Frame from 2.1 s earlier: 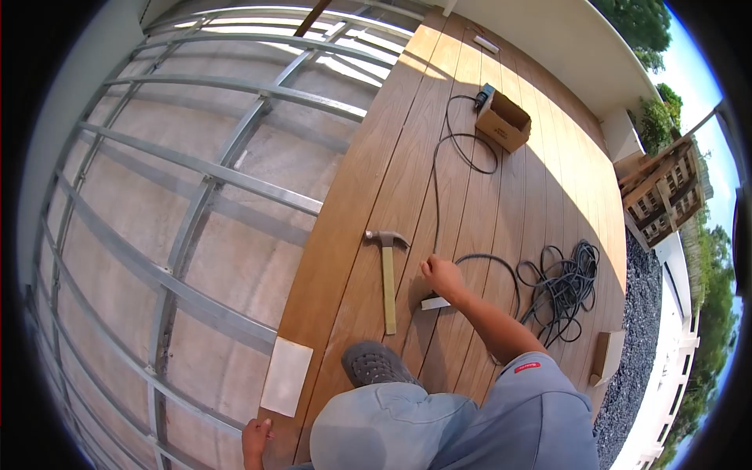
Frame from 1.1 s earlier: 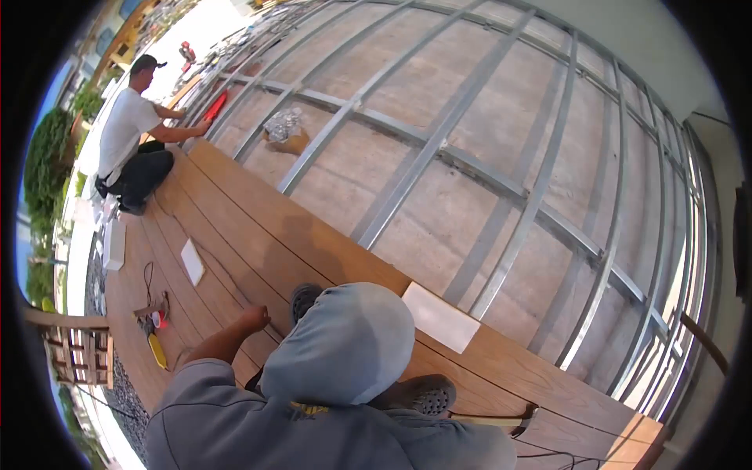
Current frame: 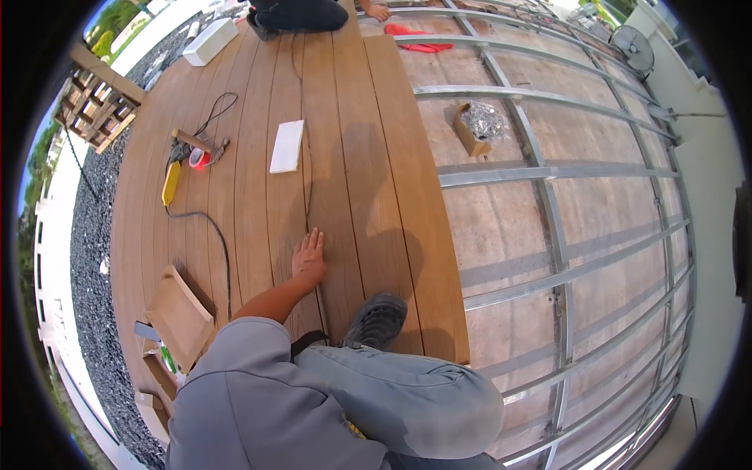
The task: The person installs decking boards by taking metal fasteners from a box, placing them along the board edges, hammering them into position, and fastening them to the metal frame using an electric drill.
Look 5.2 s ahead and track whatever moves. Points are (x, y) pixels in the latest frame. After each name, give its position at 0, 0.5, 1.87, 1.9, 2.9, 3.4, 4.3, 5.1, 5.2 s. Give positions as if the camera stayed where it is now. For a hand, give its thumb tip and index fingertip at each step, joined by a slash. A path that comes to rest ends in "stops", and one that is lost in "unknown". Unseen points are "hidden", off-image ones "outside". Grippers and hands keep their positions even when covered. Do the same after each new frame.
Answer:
clear plastic bag of metal clips: hidden hidden (561, 275) (568, 298) outside (448, 469) outside outside outside
left hand: (326, 257)/(327, 234) (425, 190)/(422, 173) (423, 183)/(420, 167) (419, 179)/(416, 164) (465, 462)/(469, 461) (446, 451)/(451, 454) (435, 453)/(436, 458) outside outside
right hand: (470, 445)/(472, 446) (547, 347)/(548, 349) (599, 279)/(598, 282) (597, 304)/(596, 308) outside outside outside outside outside

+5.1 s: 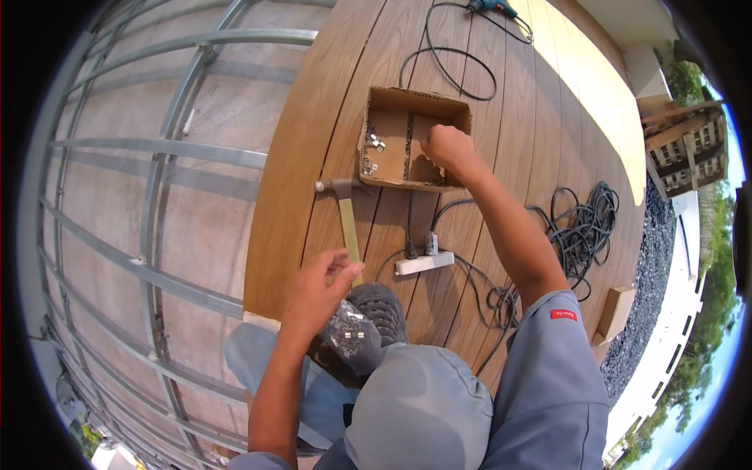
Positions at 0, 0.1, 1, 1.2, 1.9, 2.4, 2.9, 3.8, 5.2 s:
open cardboard fastener box: (416, 139) (405, 138) (412, 159) (411, 161) (424, 165) (423, 169) (417, 169) (395, 136) (377, 138)
left hand: (360, 268)/(346, 256) (359, 203)/(342, 197) (367, 205)/(359, 186) (369, 213)/(360, 189) (376, 207)/(367, 184) (372, 206)/(364, 187) (376, 207)/(368, 188) (388, 191)/(395, 187) (387, 197)/(385, 178)
right hand: (424, 140)/(429, 145) (415, 143)/(420, 145) (421, 172)/(437, 173) (426, 175)/(440, 166) (418, 194)/(422, 197) (425, 199)/(424, 200) (418, 200)/(420, 205) (482, 136)/(487, 93) (469, 144)/(465, 102)

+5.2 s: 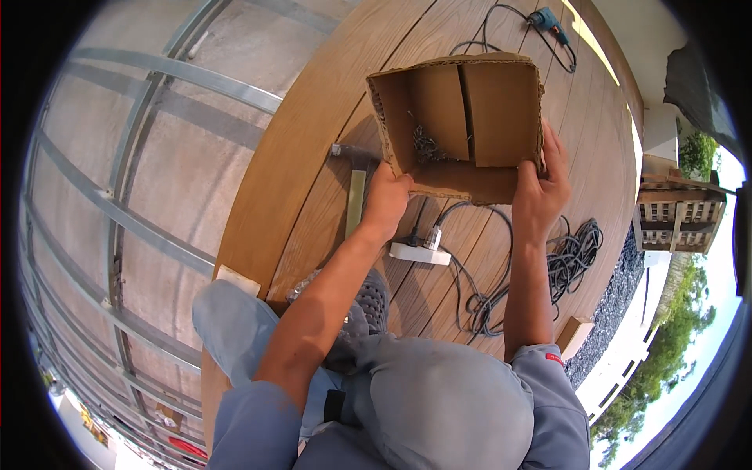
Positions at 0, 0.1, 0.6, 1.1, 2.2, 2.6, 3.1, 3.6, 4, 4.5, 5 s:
open cardboard fastener box: (458, 127) (462, 129) (469, 126) (447, 128) (444, 115) (442, 119) (453, 119) (478, 122) (459, 119) (435, 111) (438, 109)
left hand: (411, 181)/(413, 160) (414, 177)/(414, 155) (415, 171)/(416, 160) (345, 275)/(345, 245) (374, 212)/(373, 192) (395, 132)/(385, 120) (388, 121)/(388, 97) (387, 124)/(400, 87) (382, 109)/(387, 85) (374, 104)/(372, 92) (379, 98)/(373, 87)
right hand: (528, 163)/(540, 124) (537, 170)/(552, 128) (532, 154)/(539, 122) (490, 105)/(482, 88) (445, 116)/(444, 109) (454, 115)/(447, 98) (500, 92)/(495, 75) (534, 119)/(528, 99) (490, 113)/(486, 96) (439, 115)/(440, 102) (439, 108)/(437, 103)

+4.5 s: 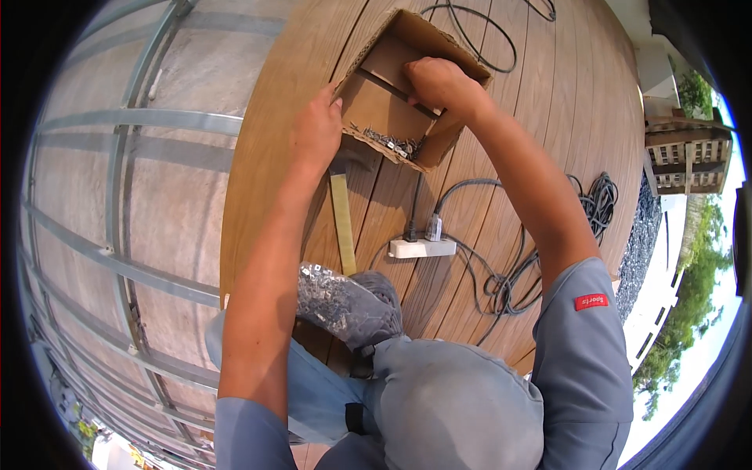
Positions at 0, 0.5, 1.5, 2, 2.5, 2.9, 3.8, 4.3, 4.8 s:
clear plastic bag of metal clips: (343, 305) (343, 305) (337, 312) (329, 313) (353, 312) (342, 302) (428, 136) (449, 64) (463, 67)
left hand: (339, 98)/(336, 85) (344, 90)/(336, 80) (325, 272)/(323, 265) (340, 281)/(331, 267) (345, 278)/(347, 278) (328, 263)/(332, 262) (382, 124)/(400, 125) (429, 73)/(454, 76) (463, 82)/(481, 88)
right hand: (417, 92)/(415, 77) (417, 84)/(414, 79) (355, 283)/(359, 274) (347, 265)/(343, 266) (366, 272)/(355, 280) (417, 317)/(416, 322) (525, 133)/(516, 100) (493, 47)/(502, 35) (523, 56)/(523, 49)

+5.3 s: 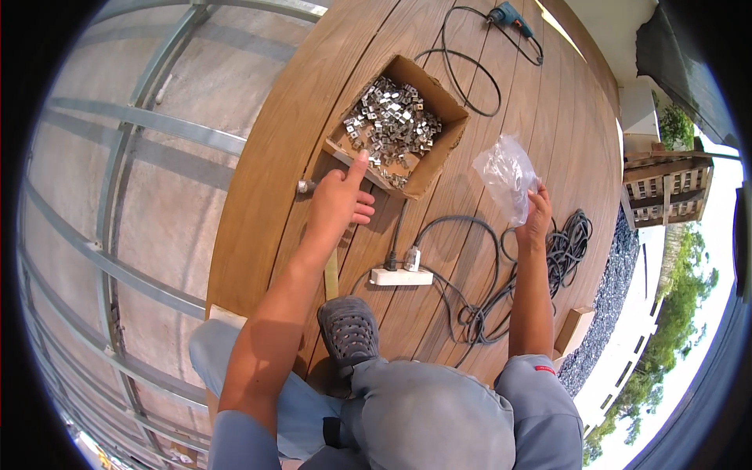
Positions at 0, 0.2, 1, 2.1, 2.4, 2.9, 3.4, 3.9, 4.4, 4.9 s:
clear plastic bag of metal clips: (506, 176) (507, 187) (541, 276) stops
open cardboard fastener box: (396, 126) (396, 126) (407, 145) (415, 153) stops
claw hammer with yellow handle: (331, 264) (331, 264) (331, 264) (331, 264) (331, 264) (327, 244) (312, 228) (150, 279) (164, 298) (166, 297)
small metal decking clip: hidden hidden hidden (208, 349) (208, 335) (196, 320) (204, 311) (207, 308) (205, 312) (202, 320)
small bunch of metal clips: hidden hidden hidden (231, 321) (243, 311) (240, 286) stops
left hand: (369, 160)/(362, 181) (377, 162)/(374, 183) (409, 213)/(406, 217) (214, 335)/(220, 324) (218, 325)/(222, 321) (208, 310)/(205, 308) (212, 304)/(211, 300) (213, 301)/(218, 297) (212, 302)/(206, 299) (213, 324)/(228, 333)
right hand: (529, 192)/(533, 177) (529, 202)/(533, 188) (422, 153)/(420, 132) (225, 314)/(220, 309) (234, 300)/(230, 296) (327, 211)/(336, 190) (313, 209)/(325, 189) (173, 245)/(164, 234) (180, 276)/(175, 268) (181, 282)/(178, 278)

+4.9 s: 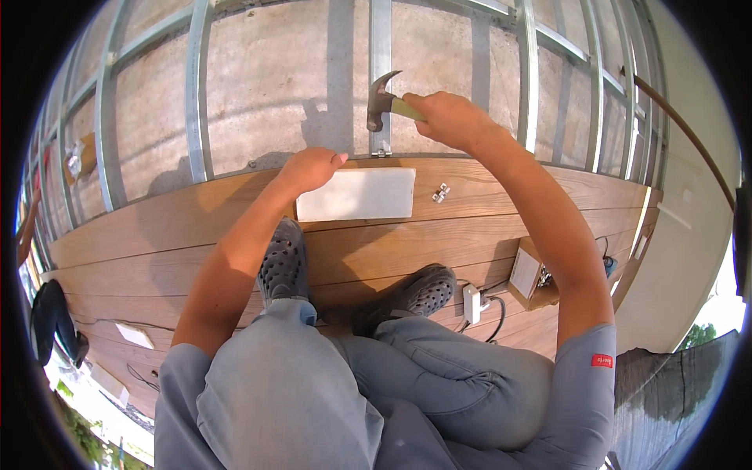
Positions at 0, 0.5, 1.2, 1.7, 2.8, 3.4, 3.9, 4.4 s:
claw hammer with yellow handle: (411, 112) (410, 115) (407, 124) (404, 129) (488, 238) (492, 252) stops
white rectangular block: (356, 194) (356, 194) (356, 194) (356, 194) (365, 195) (345, 187) (216, 185) (210, 207)
left hand: (345, 157)/(328, 173) (346, 159)/(329, 173) (347, 157)/(333, 170) (348, 156)/(334, 169) (349, 193)/(348, 155) (309, 205)/(339, 158) (207, 207)/(202, 158) (217, 160)/(227, 123)
right hand: (427, 128)/(416, 115) (426, 122)/(417, 122) (398, 125)/(386, 129) (396, 132)/(387, 135) (478, 225)/(485, 229) (468, 271)/(474, 271) (504, 320)/(507, 320) (520, 293)/(512, 292)

